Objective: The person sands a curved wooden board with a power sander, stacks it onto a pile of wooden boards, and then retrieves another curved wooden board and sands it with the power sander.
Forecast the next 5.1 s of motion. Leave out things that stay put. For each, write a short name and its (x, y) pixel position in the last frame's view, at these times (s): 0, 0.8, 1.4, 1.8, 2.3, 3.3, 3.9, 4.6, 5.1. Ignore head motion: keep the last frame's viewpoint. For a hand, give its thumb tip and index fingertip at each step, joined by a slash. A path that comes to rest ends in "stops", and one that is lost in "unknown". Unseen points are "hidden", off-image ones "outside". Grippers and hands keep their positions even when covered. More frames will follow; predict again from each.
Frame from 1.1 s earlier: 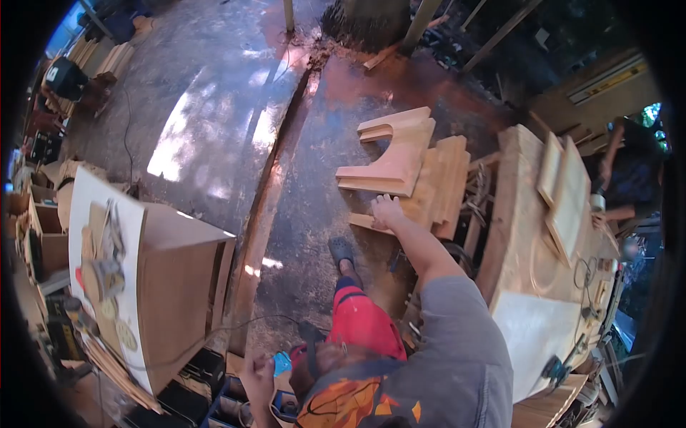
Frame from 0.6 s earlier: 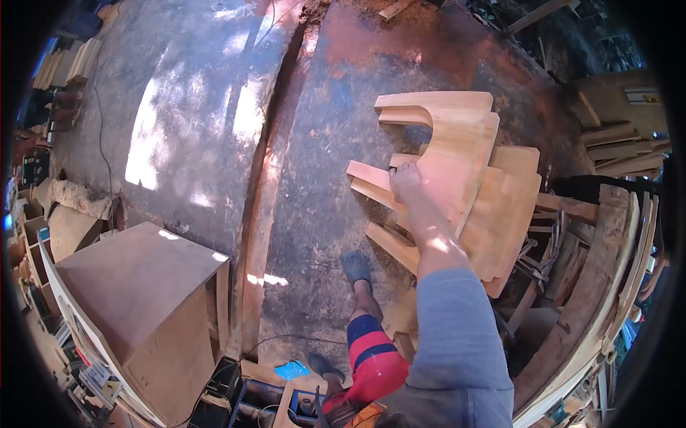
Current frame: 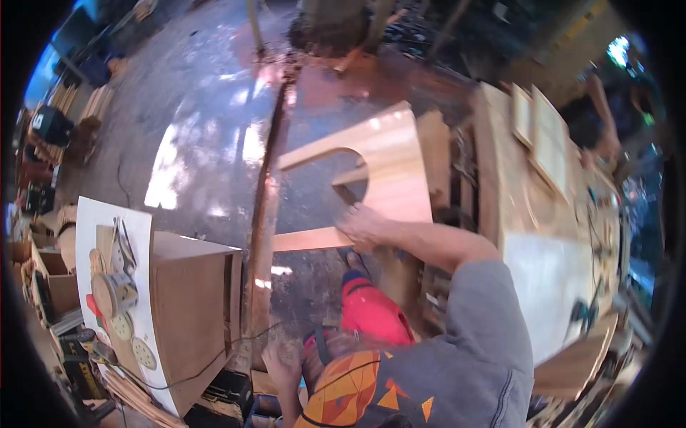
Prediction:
U-shaped curved wooden board: (392, 177) (508, 401) (564, 365) (576, 335) (580, 328) (588, 326) stops
teal orbital power sander: (582, 314) (582, 314) (582, 314) (582, 314) (581, 314) (565, 350) (569, 335) (566, 346) (570, 338)
left hand: (297, 355)/(279, 344) outside (486, 416)/(490, 401) (502, 381)/(513, 358) (532, 367)/(540, 350) (496, 385)/(500, 372) stops
right hand: (356, 242)/(346, 226) outside (530, 402)/(545, 391) (581, 372)/(592, 361) (589, 313)/(597, 298) (570, 356)/(579, 342) (575, 339)/(583, 326) (573, 350)/(580, 339) (575, 345)/(583, 334)

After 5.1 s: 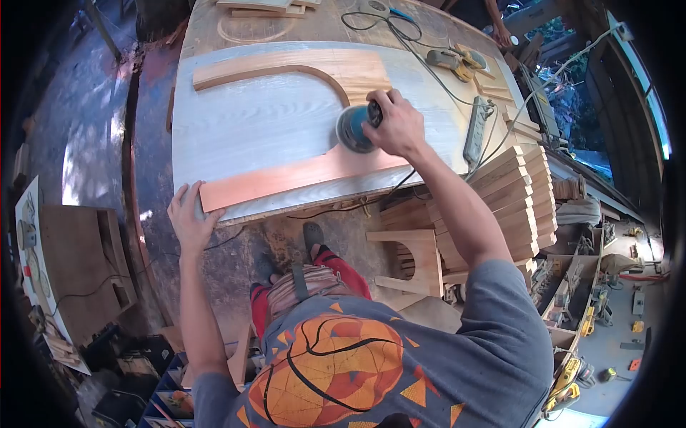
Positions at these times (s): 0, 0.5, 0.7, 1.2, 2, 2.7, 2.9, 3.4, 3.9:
U-shaped curved wooden board: (367, 86) (364, 77) (369, 93) (358, 113) (354, 117) (362, 118) (362, 110) (369, 105) (358, 115)
teal orbital power sander: (359, 126) (360, 123) (342, 146) (253, 173) (237, 182) (258, 168) (280, 159) (299, 148) (220, 189)
right hand: (368, 128)/(371, 105) (363, 117)/(368, 96) (347, 141)/(350, 115) (251, 168)/(246, 139) (235, 178)/(229, 148) (255, 159)/(255, 129) (279, 149)/(282, 120) (297, 140)/(297, 117) (215, 183)/(207, 155)

